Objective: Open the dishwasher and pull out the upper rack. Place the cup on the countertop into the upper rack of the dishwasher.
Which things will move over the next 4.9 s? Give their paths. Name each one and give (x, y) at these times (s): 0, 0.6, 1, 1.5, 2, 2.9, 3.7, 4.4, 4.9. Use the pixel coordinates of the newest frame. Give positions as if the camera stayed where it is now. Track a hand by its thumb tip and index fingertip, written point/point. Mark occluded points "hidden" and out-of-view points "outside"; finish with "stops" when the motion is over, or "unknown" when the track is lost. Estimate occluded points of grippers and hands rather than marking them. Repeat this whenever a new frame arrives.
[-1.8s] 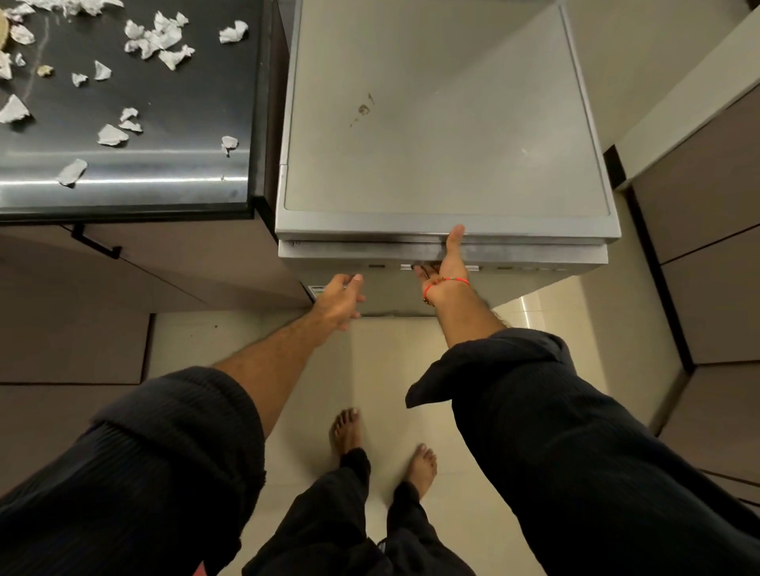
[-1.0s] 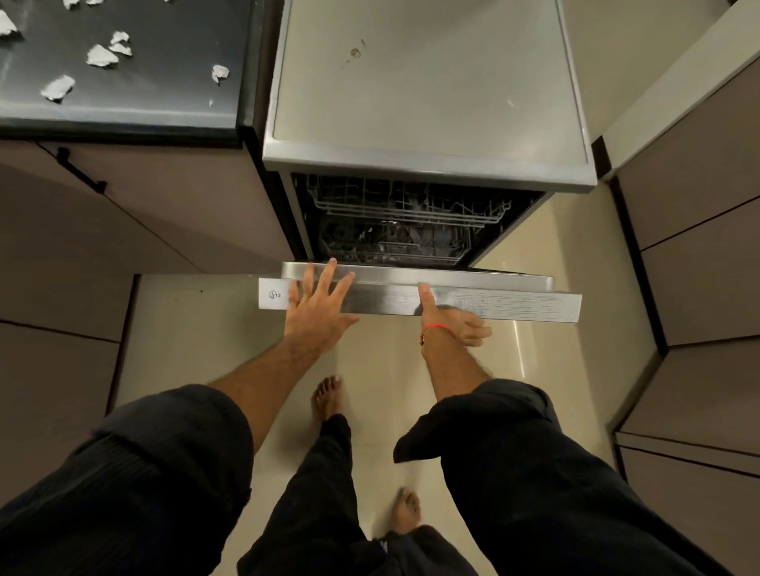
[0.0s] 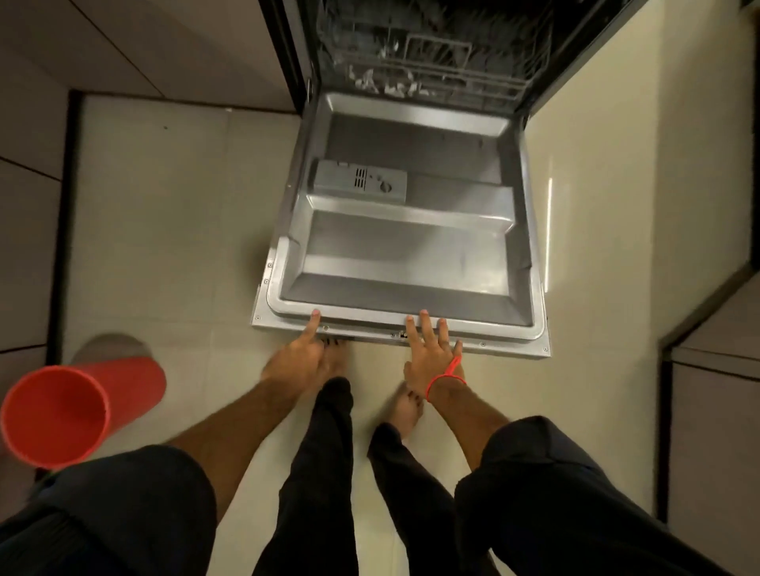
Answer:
dishwasher door: (406, 223) (402, 229) (401, 227) (398, 244) stops
upper wire dishwasher rack: outside outside outside outside outside outside (454, 92) (470, 93) (424, 54)
left hand: (327, 360)/(320, 356) (321, 356)/(331, 326) (332, 338)/(337, 319) (356, 252)/(361, 228) (388, 16)/outside (346, 127)/(368, 94) (296, 276)/(344, 245) (290, 309)/(307, 248) unknown
right hand: (412, 362)/(412, 317) (408, 366)/(397, 331) (407, 363)/(396, 331) (405, 259)/(401, 241) (463, 18)/outside (461, 118)/(461, 121) (441, 264)/(435, 265) (446, 274)/(432, 259) outside

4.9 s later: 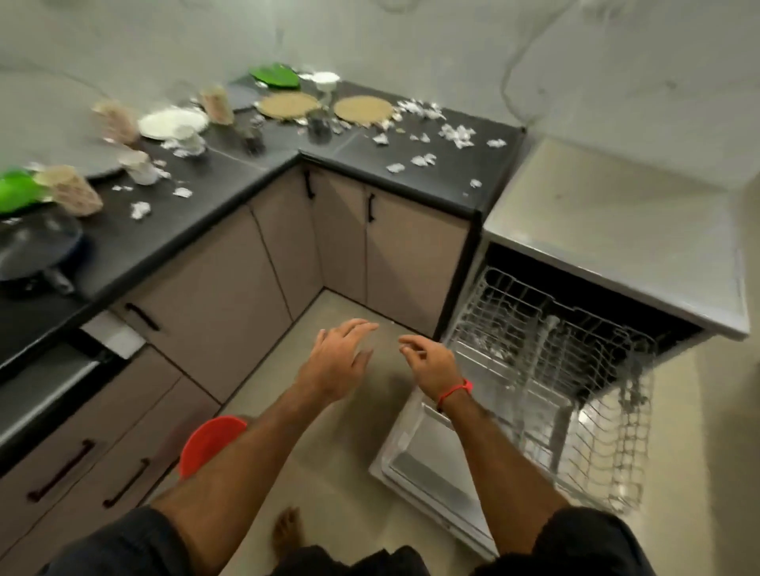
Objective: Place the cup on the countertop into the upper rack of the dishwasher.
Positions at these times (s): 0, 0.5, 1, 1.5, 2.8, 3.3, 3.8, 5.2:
floral patterned mug: (71, 190) (71, 190) (71, 190) (71, 190) (309, 168) (450, 278) (456, 362) hidden
left hand: (369, 350)/(374, 324) (175, 279)/(176, 256) (119, 206)/(114, 192) (97, 188)/(75, 177) (307, 184)/(299, 156) (436, 289)/(456, 266) (447, 323)/(462, 314) (196, 144)/(180, 127)
right hand: (405, 352)/(400, 345) (216, 260)/(212, 255) (168, 187)/(164, 184) (158, 167)/(152, 158) (285, 166)/(316, 156) (432, 272)/(465, 275) (442, 359)/(472, 356) (215, 147)/(215, 132)

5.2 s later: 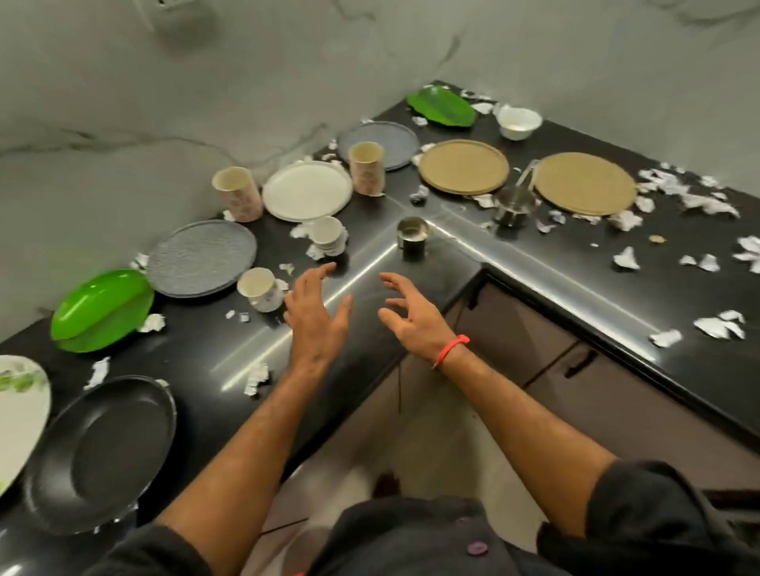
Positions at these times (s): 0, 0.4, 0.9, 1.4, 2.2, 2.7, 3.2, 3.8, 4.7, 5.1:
small white teacup: (260, 289) (260, 286) (402, 299) outside outside outside outside stops
small white ribbed cup: (328, 235) (328, 235) (328, 235) (328, 235) (328, 235) (328, 235) (328, 235) (328, 235) (336, 232) (466, 269)
left hand: (350, 299)/(330, 267) (287, 291)/(239, 271) (425, 323)/(399, 280) (745, 565)/outside outside outside outside (431, 307)/(429, 279) (356, 249)/(327, 220) (484, 300)/(459, 257)
right hand: (381, 312)/(382, 277) (352, 297)/(349, 265) (400, 322)/(417, 275) (720, 529)/outside outside outside outside (470, 316)/(466, 279) (402, 266)/(401, 233) (456, 287)/(473, 247)

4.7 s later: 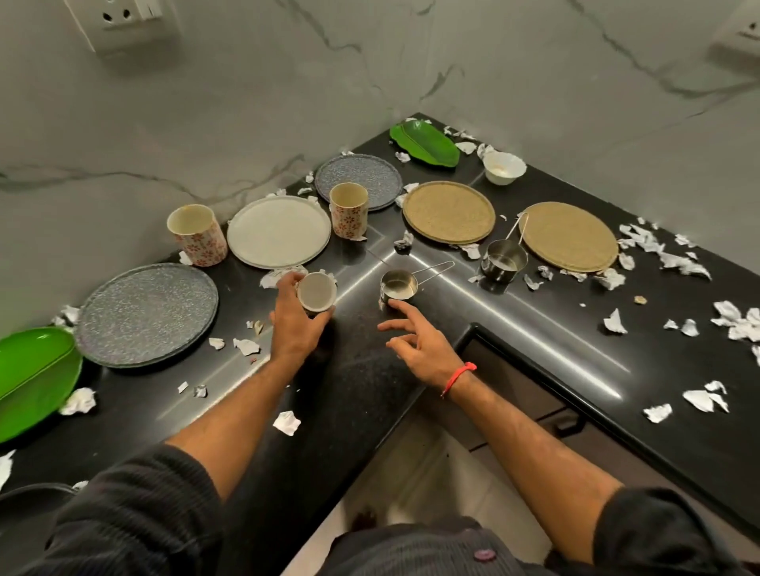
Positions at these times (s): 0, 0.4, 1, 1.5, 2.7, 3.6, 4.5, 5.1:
small white ribbed cup: (316, 292) (464, 355) outside outside outside stops
small steel measuring cup: (399, 287) (399, 287) (399, 287) (399, 287) (399, 287) (399, 287) (410, 281) (660, 410)
left hand: (339, 310)/(306, 278) (486, 387)/(457, 336) outside outside outside (419, 358)/(407, 315) (398, 313)/(386, 300) (641, 393)/(610, 375)
right hand: (392, 339)/(392, 300) (458, 379)/(474, 328) outside outside outside (460, 348)/(450, 327) (431, 299)/(433, 289) (652, 458)/(663, 428)

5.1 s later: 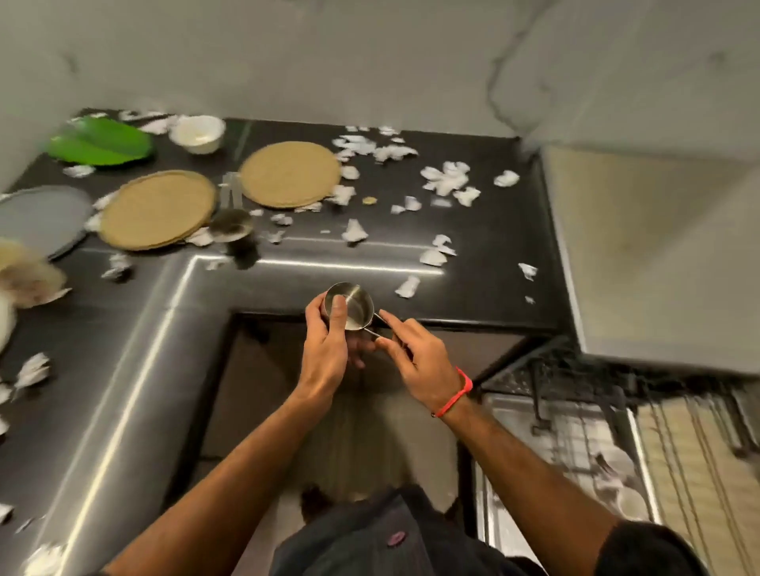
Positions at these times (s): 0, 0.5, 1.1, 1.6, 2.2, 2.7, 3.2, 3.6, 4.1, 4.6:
small steel measuring cup: (349, 306) (684, 431) (734, 524) (731, 527) (719, 527) stops
large steel measuring cup: (233, 229) (233, 229) (233, 229) (233, 229) (233, 229) (233, 229) (233, 229) (245, 227) (331, 237) (552, 319)
left hand: (343, 298)/(334, 292) (694, 439)/(675, 415) outside (744, 487)/(732, 469) (594, 388)/(592, 362) (390, 321)/(376, 291) (239, 264)/(218, 245) (263, 232)/(218, 217) (333, 238)/(313, 185) (592, 340)/(598, 277)
right hand: (383, 341)/(384, 310) (717, 488)/(718, 471) (757, 550)/(738, 548) (750, 563)/(750, 545) (603, 389)/(591, 373) (424, 314)/(410, 295) (283, 252)/(273, 228) (289, 241)/(273, 221) (389, 196)/(376, 210) (644, 332)/(631, 335)

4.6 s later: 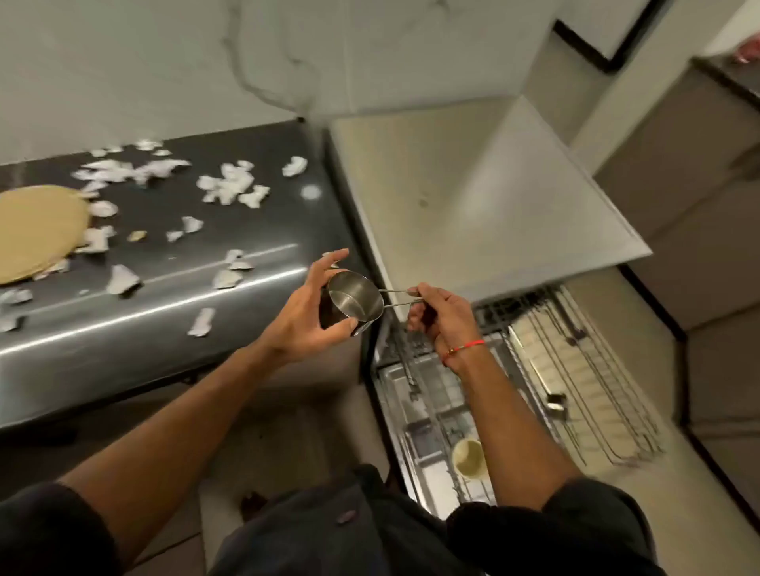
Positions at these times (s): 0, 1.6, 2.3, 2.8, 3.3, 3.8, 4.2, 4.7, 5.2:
large steel measuring cup: (353, 300) (531, 355) (531, 355) (531, 355) hidden hidden hidden hidden hidden
left hand: (356, 323)/(347, 257) (508, 372)/(518, 343) (409, 352)/(418, 318) (121, 414)/(88, 374) outside outside outside outside outside
right hand: (418, 288)/(408, 295) (571, 382)/(558, 386) (457, 323)/(446, 321) (187, 346)/(170, 335) outside outside outside outside outside

